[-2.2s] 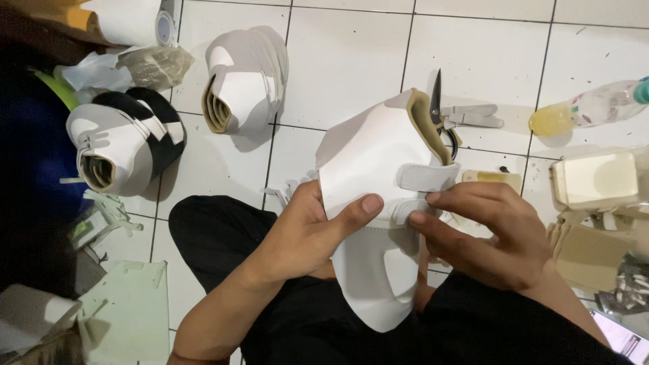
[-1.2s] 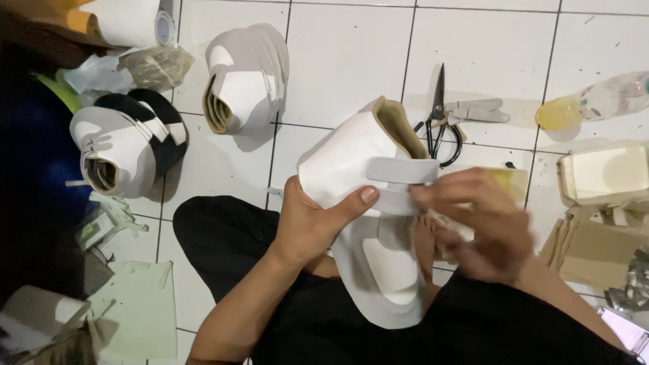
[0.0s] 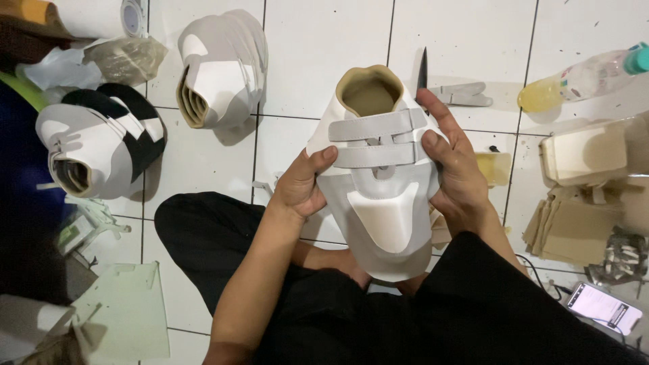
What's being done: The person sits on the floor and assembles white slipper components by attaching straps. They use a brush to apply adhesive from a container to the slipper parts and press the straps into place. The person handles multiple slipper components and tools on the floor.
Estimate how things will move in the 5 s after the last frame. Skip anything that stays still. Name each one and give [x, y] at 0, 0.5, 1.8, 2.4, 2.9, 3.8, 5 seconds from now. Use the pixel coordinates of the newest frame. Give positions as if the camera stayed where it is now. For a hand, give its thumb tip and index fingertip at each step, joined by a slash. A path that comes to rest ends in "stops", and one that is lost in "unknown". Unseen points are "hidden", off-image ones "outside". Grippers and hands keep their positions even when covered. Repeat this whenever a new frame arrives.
white and grey slipper upper with two straps: [377, 170] [353, 163] [344, 177] [350, 189] [355, 182] [365, 188] [358, 199]
left hand: [343, 154]/[354, 134] [340, 144]/[349, 134] [357, 171]/[348, 166] [361, 166]/[356, 161] [363, 161]/[354, 157] [355, 155]/[363, 158] [355, 180]/[371, 168]
right hand: [429, 139]/[423, 101] [409, 149]/[450, 105] [366, 169]/[363, 153] [369, 155]/[366, 150] [374, 154]/[376, 143] [371, 185]/[393, 160] [389, 207]/[381, 201]

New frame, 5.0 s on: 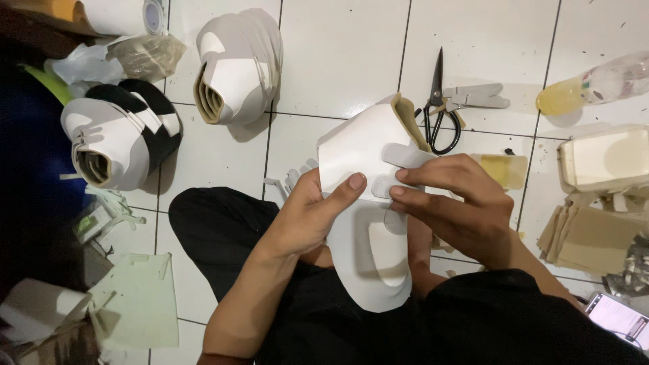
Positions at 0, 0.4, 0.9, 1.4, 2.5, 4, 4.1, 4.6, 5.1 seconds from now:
white and grey slipper upper with two straps: [369, 198] [366, 191] [391, 191] [394, 189] [370, 140] [94, 144] [94, 147] [163, 163] [163, 163]
white and grey slipper upper without straps: [233, 75] [233, 75] [233, 75] [233, 75] [233, 75] [233, 75] [233, 75] [243, 74] [286, 68]
left hand: [368, 178]/[383, 167] [377, 183]/[368, 163] [359, 158]/[360, 141] [366, 185]/[369, 145] [330, 151]/[325, 129] [127, 178]/[94, 156] [118, 178]/[83, 164] [234, 112]/[227, 109] [287, 116]/[274, 113]
right hand: [400, 206]/[393, 200] [394, 202]/[384, 192] [432, 186]/[430, 140] [439, 187]/[401, 174] [379, 214]/[384, 196] [371, 233]/[360, 207] [373, 231]/[362, 209] [402, 230]/[400, 231] [454, 195]/[465, 184]

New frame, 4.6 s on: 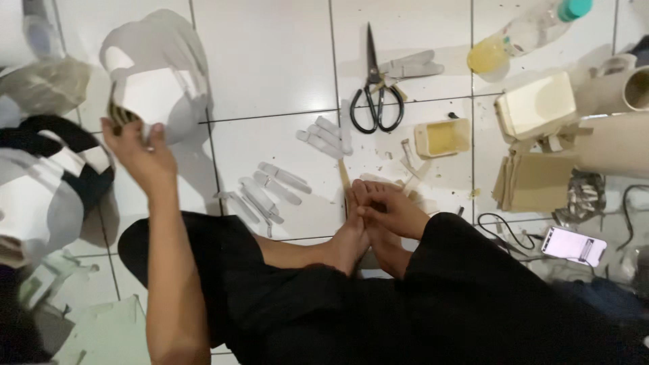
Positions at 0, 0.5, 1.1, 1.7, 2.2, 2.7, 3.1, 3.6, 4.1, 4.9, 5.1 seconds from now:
white and grey slipper upper without straps: [150, 86] [193, 72] [274, 59] [274, 59] [274, 59] [266, 63] [264, 64] [252, 64] [274, 85] [325, 101] [333, 107]
white-handled glue brush: [408, 153] [407, 148] [450, 153] [489, 159] [477, 136] [469, 134] [480, 159] [466, 167] [514, 151] [511, 155] [500, 171]
left hand: [154, 130]/[144, 129] [212, 124]/[194, 125] [304, 111]/[309, 105] [417, 174]/[422, 177] [304, 151]/[287, 138] [257, 82]/[225, 92] [245, 97]/[235, 97] [225, 56]/[227, 64] [278, 90]/[292, 71] [349, 151]/[350, 118] [372, 164]/[369, 127]
right hand: [360, 215]/[360, 216] [405, 166]/[413, 154] [456, 160]/[434, 155] [469, 164]/[484, 156] [459, 142]/[468, 139] [450, 140]/[457, 136] [460, 167]/[465, 162] [453, 171]/[456, 166] [500, 157]/[502, 150] [455, 173]/[455, 158] [445, 182]/[451, 169]

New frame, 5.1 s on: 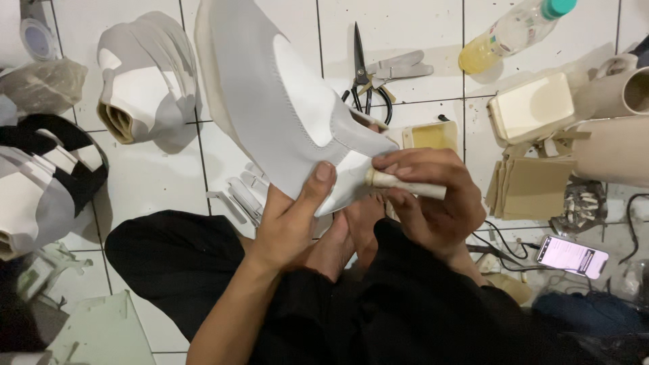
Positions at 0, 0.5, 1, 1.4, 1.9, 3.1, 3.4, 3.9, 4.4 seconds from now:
white and grey slipper upper without straps: [289, 114] [302, 121] [311, 122] [305, 120] [300, 117] [277, 126] [288, 125] [300, 136] [251, 148]
white-handled glue brush: [406, 185] [408, 193] [402, 187] [398, 190] [511, 173] [404, 180] [511, 188] [414, 201] [385, 187]
left hand: [326, 171]/[333, 134] [335, 185]/[341, 146] [338, 179]/[351, 146] [331, 176]/[346, 156] [349, 189]/[342, 138] [354, 202]/[350, 166] [345, 197]/[331, 155] [237, 146]/[304, 105] [214, 125]/[289, 90]
right hand: [396, 192]/[404, 179] [395, 197]/[404, 184] [384, 191]/[392, 184] [380, 193]/[391, 183] [519, 178]/[514, 170] [393, 186]/[400, 172] [483, 197]/[508, 175] [414, 216]/[409, 197] [380, 216]/[373, 195]

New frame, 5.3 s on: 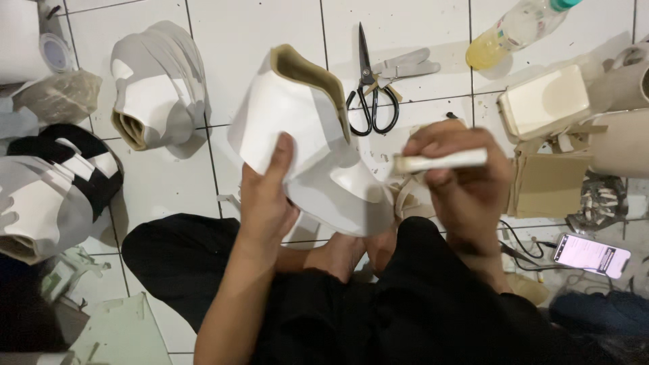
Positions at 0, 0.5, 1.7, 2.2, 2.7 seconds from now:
white and grey slipper upper without straps: [309, 142] [316, 161] [318, 168] [330, 171] [317, 161]
white-handled glue brush: [439, 161] [394, 199] [392, 190] [465, 186] [399, 187]
left hand: [285, 143]/[283, 118] [331, 194]/[327, 161] [340, 206]/[342, 172] [322, 187]/[332, 169] [330, 198]/[338, 165]
right hand: [431, 179]/[430, 160] [376, 203]/[383, 188] [377, 203]/[380, 182] [453, 202]/[467, 174] [385, 193]/[383, 176]

